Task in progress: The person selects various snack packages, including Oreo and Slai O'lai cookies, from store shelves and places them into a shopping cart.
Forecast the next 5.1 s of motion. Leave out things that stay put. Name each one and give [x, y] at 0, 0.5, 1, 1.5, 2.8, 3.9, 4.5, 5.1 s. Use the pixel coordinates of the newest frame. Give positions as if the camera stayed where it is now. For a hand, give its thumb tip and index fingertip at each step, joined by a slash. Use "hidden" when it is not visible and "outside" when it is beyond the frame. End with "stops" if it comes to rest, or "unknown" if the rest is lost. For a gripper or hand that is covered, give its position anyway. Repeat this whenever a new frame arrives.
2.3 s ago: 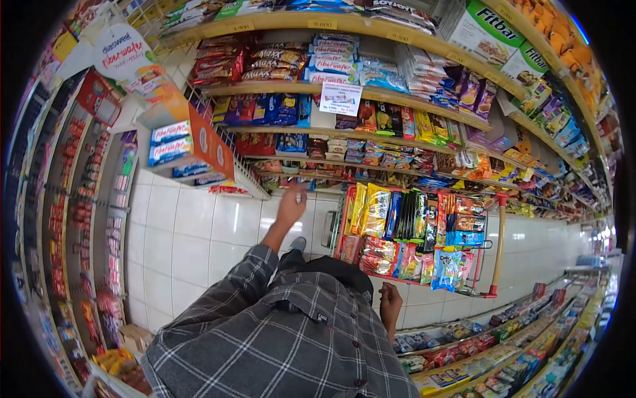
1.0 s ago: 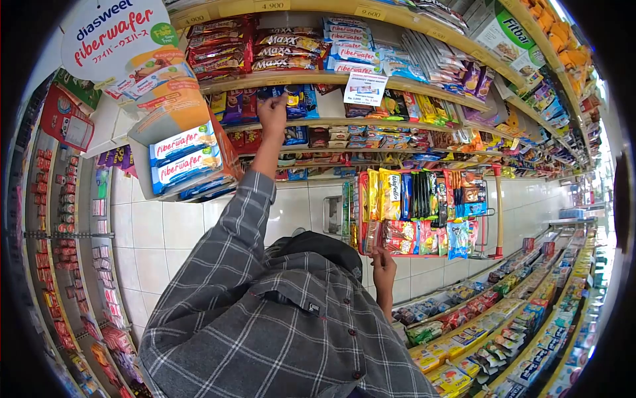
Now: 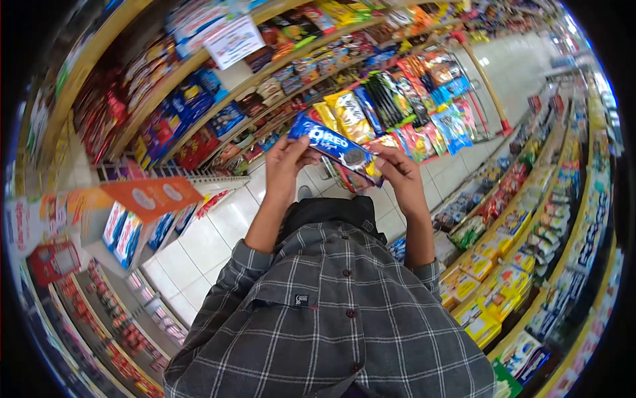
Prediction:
blue Oreo pack: [336, 148] [389, 163] [452, 124] [449, 108] stops
blue Oreo pack: hidden hidden hidden hidden [191, 93] [364, 173] [460, 161] [483, 118]
left hand: [303, 139]/[306, 139] [392, 147]/[393, 145] [399, 163]/[397, 161] [395, 176]/[391, 174] [216, 93]/[209, 94] [360, 192]/[355, 166] [434, 175]/[431, 176] [404, 180]/[402, 178]
right hand: [377, 164]/[374, 150] [442, 172]/[440, 166] [468, 129]/[468, 127] [457, 111]/[462, 109] [412, 190]/[411, 184] [378, 168]/[380, 155] [454, 164]/[457, 150] [466, 118]/[470, 113]

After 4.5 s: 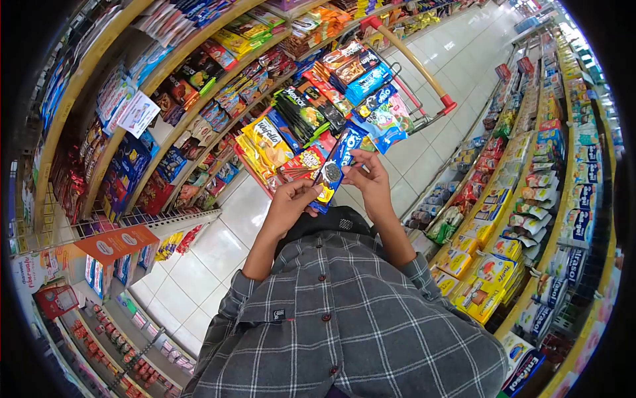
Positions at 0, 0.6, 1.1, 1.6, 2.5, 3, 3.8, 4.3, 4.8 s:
blue Oreo pack: [336, 167] [389, 106] [376, 99] stops
blue Oreo pack: hidden hidden hidden hidden [118, 169] [125, 163] [133, 170] [193, 196] [251, 184]
left hand: [319, 189]/[321, 190] [304, 198]/[307, 195] [290, 206]/[293, 202] [248, 202]/[250, 197] [128, 168]/[123, 165] [130, 153]/[125, 159] [140, 184]/[141, 174] [200, 231]/[192, 193] [245, 219]/[242, 181]
right hand: [346, 169]/[351, 153] [387, 109]/[393, 102] [380, 100]/[389, 87] [383, 101]/[393, 88] [344, 241]/[347, 237] [330, 234]/[330, 230] [317, 228]/[316, 226] [204, 215]/[208, 178] [257, 204]/[257, 170]

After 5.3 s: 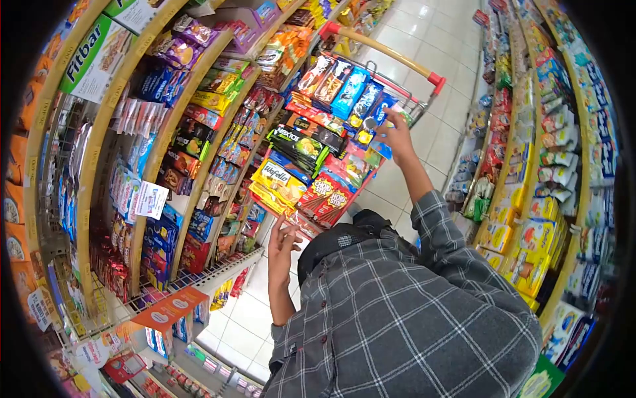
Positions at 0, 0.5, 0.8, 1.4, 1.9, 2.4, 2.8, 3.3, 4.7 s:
blue Oreo pack: [376, 118] [366, 106] stops
blue Oreo pack: hidden hidden hidden hidden [152, 246] [155, 229] [155, 229] [240, 243] [359, 149]
left hand: [293, 232]/[285, 216] [302, 242]/[293, 233] [308, 244]/[298, 234] [278, 246]/[270, 237] [159, 242]/[160, 246] [163, 223]/[150, 225] [157, 222]/[152, 223] [255, 252]/[240, 236] [359, 196]/[352, 186]
right hand: [377, 129]/[382, 109] [366, 111]/[371, 96] [361, 113]/[367, 95] [372, 110]/[379, 95] [362, 190]/[364, 203] [324, 237]/[329, 247] [328, 228]/[334, 239] [268, 242]/[263, 226] [368, 160]/[361, 130]

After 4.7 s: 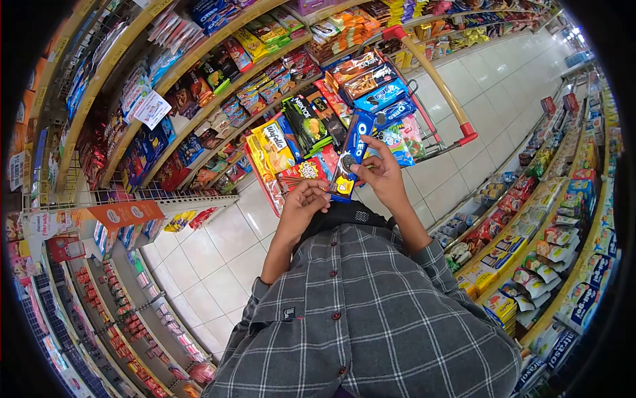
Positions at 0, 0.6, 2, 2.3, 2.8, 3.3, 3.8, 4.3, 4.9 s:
blue Oreo pack: [351, 155] [391, 131] [388, 116] [386, 119] [391, 116] stops
blue Oreo pack: hidden hidden hidden hidden [135, 153] [141, 145] [152, 197] [205, 220] [243, 226]
left hand: [327, 198]/[327, 185] [315, 197]/[316, 188] [289, 198]/[294, 193] [248, 190]/[252, 185] [158, 160]/[147, 152] [157, 151]/[151, 143] [175, 210]/[161, 196] [178, 206]/[191, 197] [205, 209]/[209, 204]
right hand: [353, 169]/[362, 139] [391, 133]/[404, 120] [380, 122]/[395, 109] [385, 121]/[399, 108] [340, 177]/[348, 166] [308, 224]/[315, 217] [193, 198]/[200, 188] [203, 239]/[201, 210] [284, 230]/[286, 216]

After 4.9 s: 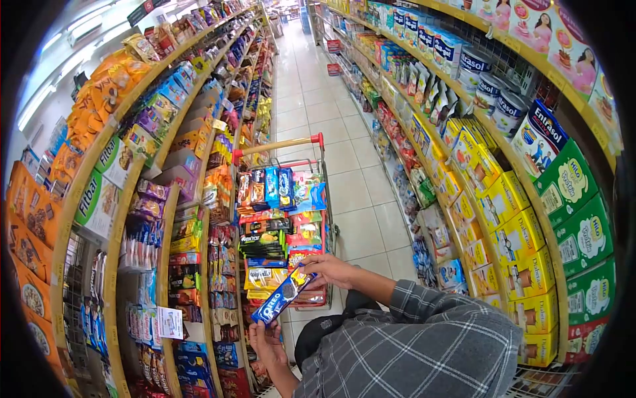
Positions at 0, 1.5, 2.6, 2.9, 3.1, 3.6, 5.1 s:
blue Oreo pack: [283, 296] [290, 294] [304, 299] [285, 279] [287, 209] [286, 191] [283, 191]
left hand: [257, 322]/[257, 321] [266, 324]/[268, 321] [266, 304]/[268, 303] [251, 325]/[260, 317] [261, 337]/[266, 330] [302, 340]/[305, 336] [259, 349]/[262, 343]
right hand: [303, 269]/[297, 267] [306, 262]/[303, 266] [306, 282]/[301, 290] [287, 276]/[278, 267] [288, 212]/[287, 200] [283, 190]/[285, 180] [278, 217]/[279, 191]

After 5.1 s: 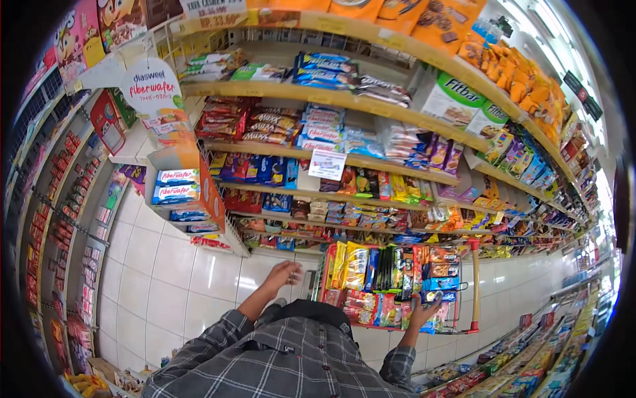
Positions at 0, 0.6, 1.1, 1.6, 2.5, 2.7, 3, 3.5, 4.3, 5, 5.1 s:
blue Oreo pack: [278, 171] [278, 171] [278, 171] [278, 171] [279, 172] [292, 199] [328, 276] [348, 303] [431, 300] [435, 296] [437, 295]
left hand: [295, 266]/[300, 268] [262, 248]/[267, 250] [294, 209]/[294, 207] [302, 186]/[298, 178] [285, 185]/[288, 175] [288, 215]/[294, 204] [310, 280]/[327, 276] [329, 309]/[345, 309] [378, 328]/[381, 325] [366, 327]/[365, 324] [367, 326]/[366, 322]
right hand: [419, 295]/[441, 296] [416, 303]/[432, 303] [327, 361]/[334, 361] [319, 360]/[318, 362] [328, 355]/[327, 355] [337, 345]/[338, 343] [356, 306]/[346, 302] [368, 310]/[370, 305] [448, 308]/[449, 307] [448, 296]/[458, 296] [440, 296]/[453, 291]

